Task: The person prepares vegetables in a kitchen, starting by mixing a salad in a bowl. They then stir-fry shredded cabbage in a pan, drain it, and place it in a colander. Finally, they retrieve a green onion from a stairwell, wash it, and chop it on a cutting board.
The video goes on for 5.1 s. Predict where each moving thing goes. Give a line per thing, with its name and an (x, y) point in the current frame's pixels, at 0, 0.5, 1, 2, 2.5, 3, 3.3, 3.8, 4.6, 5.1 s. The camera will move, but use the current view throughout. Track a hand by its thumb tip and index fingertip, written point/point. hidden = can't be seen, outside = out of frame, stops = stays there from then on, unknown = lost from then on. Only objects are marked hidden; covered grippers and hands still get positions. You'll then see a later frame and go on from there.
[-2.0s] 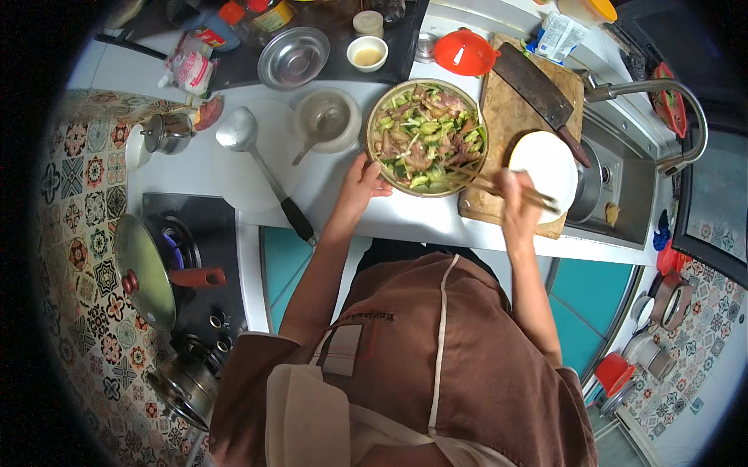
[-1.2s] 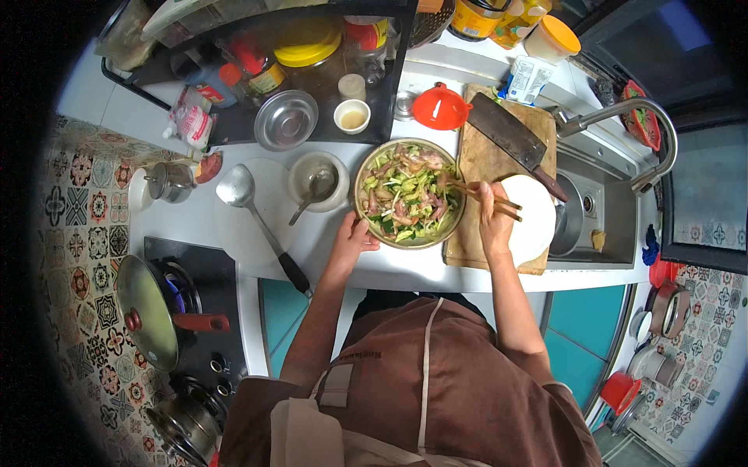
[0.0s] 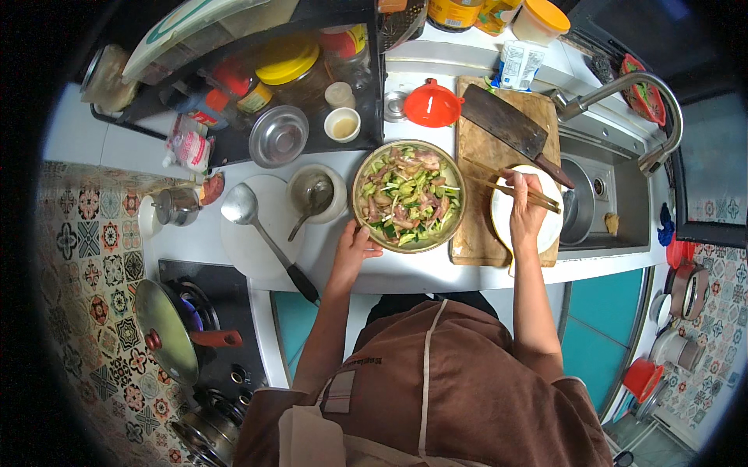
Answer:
bowl of cucumber and meat salad: (409, 196) (411, 196) (409, 197) (409, 197) (407, 196) (400, 205) (405, 208) (425, 221) (647, 323) (662, 286)
pair of wooden chopsticks: (511, 187) (511, 195) (452, 159) (508, 196) (476, 219) (462, 225) (444, 220) (674, 269) stops
left hand: (366, 227)/(370, 220) (360, 229)/(363, 220) (365, 228)/(365, 218) (366, 228)/(367, 218) (370, 211)/(372, 208) (374, 220)/(376, 213) (376, 227)/(375, 222) (371, 244)/(374, 235) (598, 298)/(589, 293) (646, 273)/(637, 267)
right hand: (521, 174)/(510, 182) (526, 181)/(511, 191) (457, 144)/(448, 153) (545, 185)/(528, 193) (515, 213)/(500, 220) (454, 226)/(453, 212) (427, 268)/(429, 231) (481, 276)/(482, 253) (616, 334)/(620, 317) (645, 311)/(647, 307)

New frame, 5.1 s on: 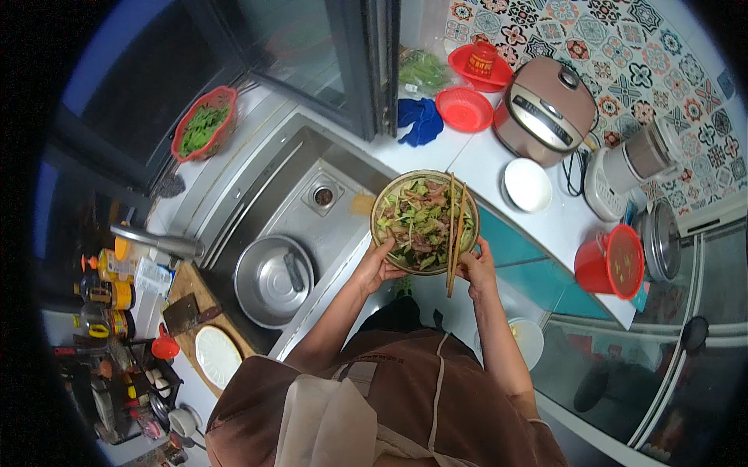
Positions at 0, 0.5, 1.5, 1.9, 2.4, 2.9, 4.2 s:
bowl of cucumber and meat salad: (424, 223) (433, 157) (433, 143) stops
red scalloped colander: (205, 124) (205, 124) (201, 118) (203, 130) (358, 253) (507, 161) (577, 72)
pile of leafy greens: (202, 127) (202, 127) (200, 120) (203, 133) (354, 252) (498, 153) (570, 65)
red cup with yellow print: (482, 58) (482, 58) (482, 58) (482, 58) (482, 58) (482, 58) (405, 25)
left hand: (392, 237)/(393, 232) (412, 173)/(404, 181) (187, 132)/(197, 138) (204, 162)/(209, 157) (336, 297)/(337, 291) (438, 162)/(427, 161) (406, 27)/(383, 13)
right hand: (460, 255)/(472, 236) (469, 180)/(471, 170) (477, 179)/(470, 178) (478, 225)/(473, 223) (433, 223)/(427, 206) (561, 186)/(556, 172) (616, 85)/(613, 82)

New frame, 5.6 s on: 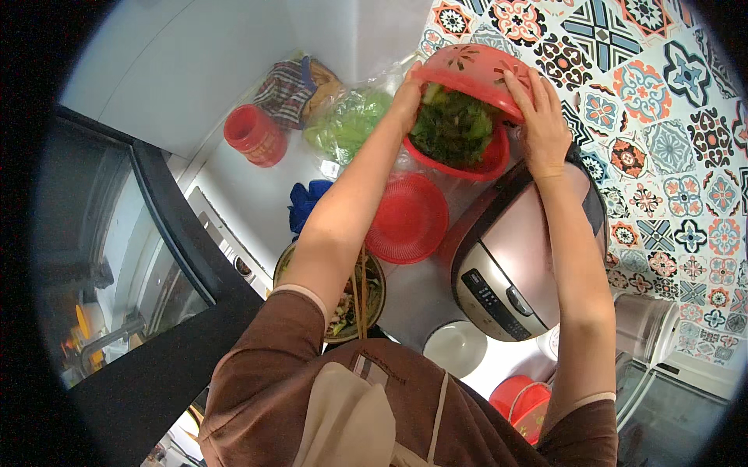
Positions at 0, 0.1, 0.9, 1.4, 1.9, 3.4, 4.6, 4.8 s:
red scalloped colander: (473, 79) (475, 77) (564, 119) (355, 407) (209, 405) (182, 342) (255, 267) (261, 270)
pile of leafy greens: (452, 126) (450, 130) (453, 141) (455, 147) (455, 147) (455, 147) hidden hidden
left hand: (423, 72)/(424, 62) (424, 73)/(422, 62) (478, 146)/(482, 83) (337, 401)/(296, 394) (209, 410)/(188, 407) (230, 366)/(228, 363) (235, 416)/(231, 415) (246, 438)/(240, 437)
right hand: (530, 107)/(508, 74) (532, 106)/(509, 73) (639, 208)/(655, 161) (421, 455)/(448, 443) (249, 440)/(235, 431) (199, 355)/(179, 355) (265, 279)/(274, 265) (268, 276)/(279, 261)

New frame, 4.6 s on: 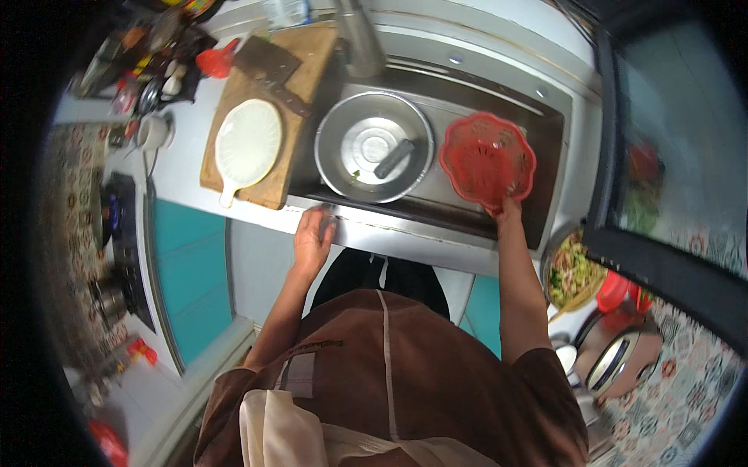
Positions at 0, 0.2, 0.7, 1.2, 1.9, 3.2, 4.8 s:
glass lid with red knob: (96, 205) (96, 205) (96, 205) (96, 205) (96, 205) (97, 330) (133, 333)
round stove knob: hidden hidden (117, 259) (116, 253) (122, 244) stops
left hand: (330, 224)/(328, 219) (293, 249)/(290, 242) (233, 260)/(238, 266) (131, 235)/(130, 244) (133, 238)/(132, 249) (91, 337)/(89, 328) (172, 338)/(171, 334)
right hand: (499, 185)/(505, 183) (501, 185)/(503, 183) (439, 176)/(446, 160) (178, 204)/(181, 199) (127, 181)/(129, 181) (119, 200)/(116, 186) (121, 197)/(122, 192)

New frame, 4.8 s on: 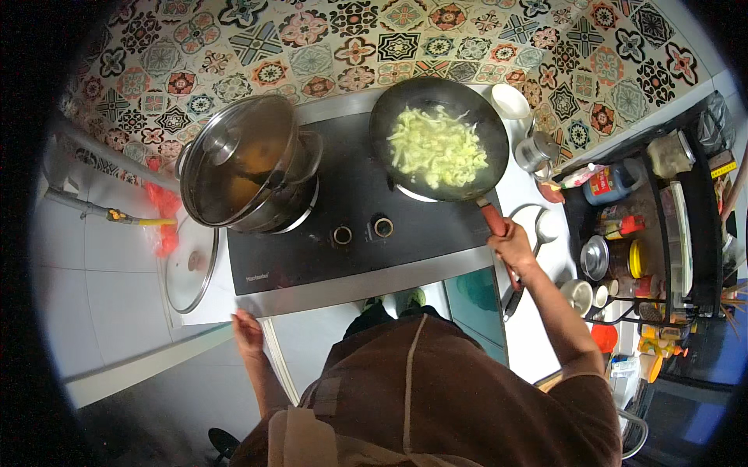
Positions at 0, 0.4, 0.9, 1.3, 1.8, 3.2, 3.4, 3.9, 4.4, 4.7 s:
black wok with red-brown handle: (438, 140) (453, 155) (524, 282) (543, 426) outside (537, 466) (537, 458) (533, 461) (523, 466) outside
white ceramic bowl: hidden hidden outside outside outside outside outside outside outside (556, 449)
left hand: (228, 316)/(232, 311) (400, 301)/(404, 295) (479, 399)/(488, 393) outside outside outside outside outside outside/(563, 462) (543, 441)/(541, 432)
right hand: (487, 239)/(489, 229) (483, 276)/(488, 271) (469, 396)/(485, 389) outside outside outside outside outside outside outside

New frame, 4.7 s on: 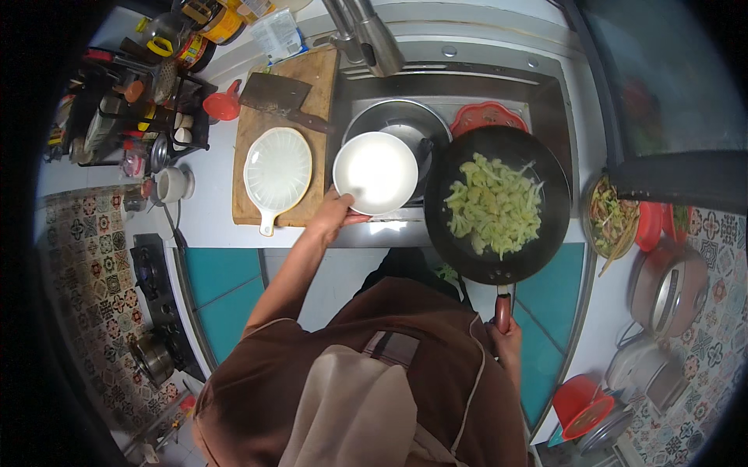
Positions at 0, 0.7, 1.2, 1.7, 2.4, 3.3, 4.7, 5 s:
red scalloped colander: (487, 119) (487, 119) (487, 119) (487, 119) (493, 135) (528, 105) (520, 127) (520, 127)
black wok with red-brown handle: (497, 205) (499, 216) (499, 230) (497, 212) (497, 212) (497, 212) (487, 205) (492, 203)
white ceramic bowl: (375, 173) (422, 105) (445, 102) (430, 97) (409, 116) (483, 149) hidden hidden
left hand: (355, 195)/(357, 185) (405, 127)/(409, 119) (428, 119)/(431, 117) (413, 120)/(416, 114) (387, 142)/(394, 140) (491, 146)/(492, 147) (466, 323)/(468, 324) (504, 334)/(507, 339)
right hand: (488, 325)/(493, 323) (487, 331)/(495, 327) (487, 334)/(495, 329) (575, 184)/(574, 177) (536, 146)/(538, 140) (573, 142)/(582, 135) (477, 336)/(494, 328) (479, 331)/(492, 323)

